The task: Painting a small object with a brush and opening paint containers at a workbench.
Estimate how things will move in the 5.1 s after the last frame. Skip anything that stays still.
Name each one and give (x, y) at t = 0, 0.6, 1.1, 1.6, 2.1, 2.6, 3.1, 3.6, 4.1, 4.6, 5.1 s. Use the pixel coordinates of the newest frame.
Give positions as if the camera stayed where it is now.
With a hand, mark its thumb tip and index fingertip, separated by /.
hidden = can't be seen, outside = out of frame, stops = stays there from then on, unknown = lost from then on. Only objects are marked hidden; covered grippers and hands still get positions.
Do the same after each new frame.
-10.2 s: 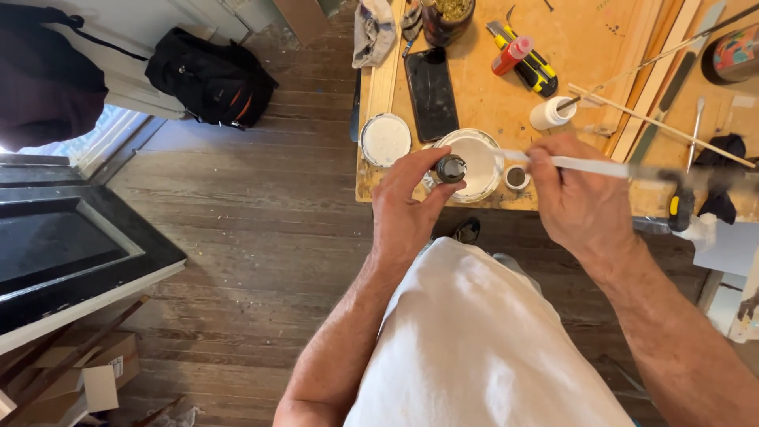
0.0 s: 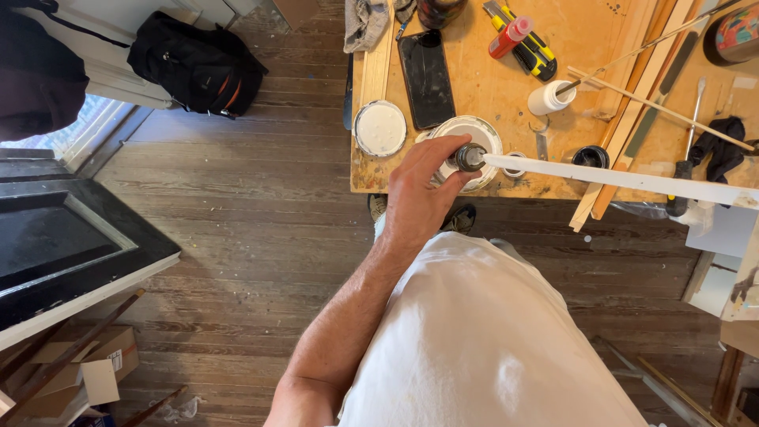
small dark glass bottle: (468, 158) (469, 157) (451, 152) (461, 171) (523, 216) (574, 226) (596, 222) (577, 229) (562, 236) (544, 238) (555, 234)
long flat white-coated stir stick: hidden hidden (658, 133) (656, 100) stops
thin wooden skewer: (659, 108) (659, 108) (659, 108) (659, 108) (659, 108) (653, 108) (706, 102) (660, 113) (674, 119) stops
thin dark-stained mixing stick: (652, 44) (652, 44) (652, 44) (652, 44) (652, 44) (652, 44) (652, 44) (652, 44) (652, 44) (669, 51) outside
left hand: (479, 171)/(468, 137) (480, 171)/(470, 137) (464, 164)/(450, 131) (479, 186)/(466, 147) (536, 225)/(532, 192) (577, 232)/(583, 205) (599, 229)/(604, 199) (582, 235)/(580, 207) (568, 241)/(564, 215) (545, 243)/(546, 217) (565, 243)/(558, 213)

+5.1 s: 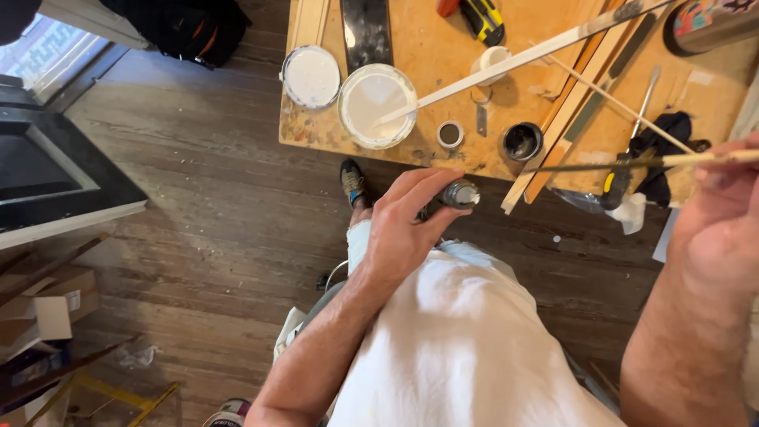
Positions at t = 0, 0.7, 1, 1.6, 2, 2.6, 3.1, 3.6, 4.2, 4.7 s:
small dark glass bottle: (455, 196) (453, 197) (448, 189) (410, 171) (410, 170) (421, 158) (432, 154) (448, 165) (456, 166) (454, 158)
thin dark-stained mixing stick: (676, 160) (640, 235) (623, 275) (536, 232) (533, 222) (561, 192) (570, 182) (591, 198) (601, 198) (599, 193)
left hand: (465, 207)/(458, 173) (463, 211)/(459, 175) (453, 199)/(450, 163) (417, 187)/(410, 145) (413, 184)/(411, 144) (427, 175)/(424, 132) (434, 171)/(432, 128) (454, 181)/(455, 139) (462, 184)/(463, 144) (454, 173)/(455, 137)
right hand: outside/(748, 141) (673, 213)/(620, 219) (526, 219)/(509, 231) (463, 193)/(456, 195) (463, 191)/(452, 194) (476, 163)/(460, 172) (480, 149)/(475, 156) (492, 167)/(482, 177) (500, 169)/(490, 177) (514, 158)/(503, 170)

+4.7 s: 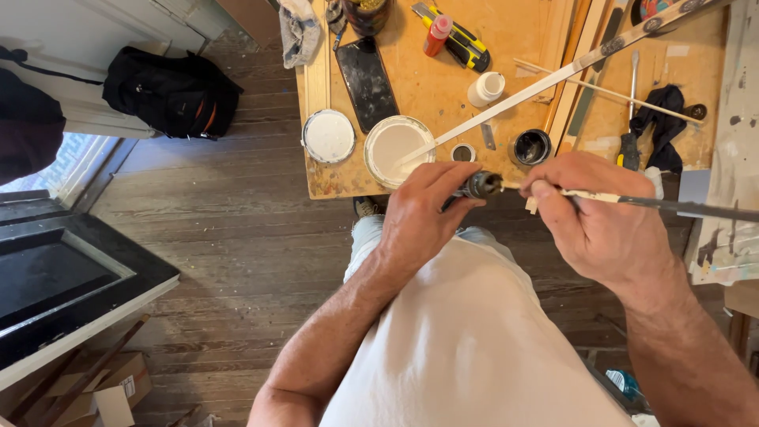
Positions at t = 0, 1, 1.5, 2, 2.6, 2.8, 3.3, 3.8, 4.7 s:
small dark glass bottle: (479, 185) (479, 191) (481, 195) (483, 194) (492, 188) (496, 189) (503, 192) (538, 213) (590, 221)
thin dark-stained mixing stick: (626, 199) (624, 224) (635, 211) (620, 204) (660, 200) (661, 207) (661, 205) (673, 258) outside
left hand: (482, 198)/(477, 167) (484, 203)/(478, 169) (482, 206)/(478, 172) (483, 205)/(479, 172) (492, 201)/(490, 168) (496, 200)/(493, 168) (500, 204)/(498, 171) (528, 220)/(542, 190) (585, 233)/(586, 203)
right hand: (541, 182)/(531, 191) (544, 198)/(528, 206) (558, 186)/(537, 192) (533, 194)/(530, 205) (663, 182)/(636, 187) (643, 188)/(618, 192) (576, 183)/(557, 187) (600, 222)/(581, 234) outside/(732, 242)

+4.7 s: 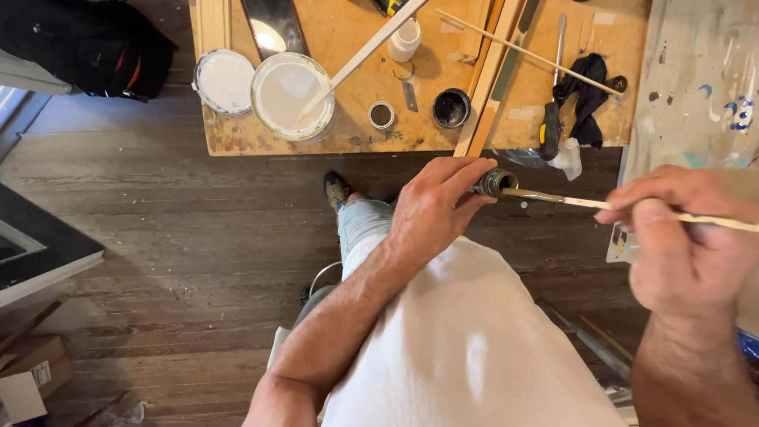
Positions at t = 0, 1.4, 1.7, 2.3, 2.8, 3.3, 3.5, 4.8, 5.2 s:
small dark glass bottle: (496, 183) (455, 175) (409, 169) (304, 161) (332, 130) (348, 108) (358, 92) (367, 134) (371, 134)
long flat white-coated stir stick: (379, 38) (379, 38) (379, 38) (379, 38) outside outside outside (343, 7) (343, 7)
thin dark-stained mixing stick: (658, 213) (574, 226) (504, 218) (333, 199) (368, 160) (394, 137) (416, 110) (471, 141) (470, 145)
open can of white paint: (293, 96) (293, 96) (293, 96) (290, 94) (318, 59) (332, 31) (337, 15) (336, 24) (336, 24)
black smartphone: (275, 24) (275, 24) (275, 24) (275, 24) (262, 6) outside outside outside outside
left hand: (492, 196)/(490, 162) (449, 189)/(456, 150) (411, 180)/(412, 147) (311, 167)/(303, 142) (336, 140)/(331, 112) (350, 116)/(347, 91) (360, 101)/(356, 78) (365, 146)/(360, 116) (368, 147)/(363, 116)
right hand: (645, 200)/(621, 199) (517, 189)/(503, 189) (436, 177)/(427, 182) (296, 171)/(301, 174) (324, 137)/(326, 136) (348, 109)/(348, 111) (366, 91)/(367, 92) (398, 125)/(398, 133) (398, 129)/(395, 134)

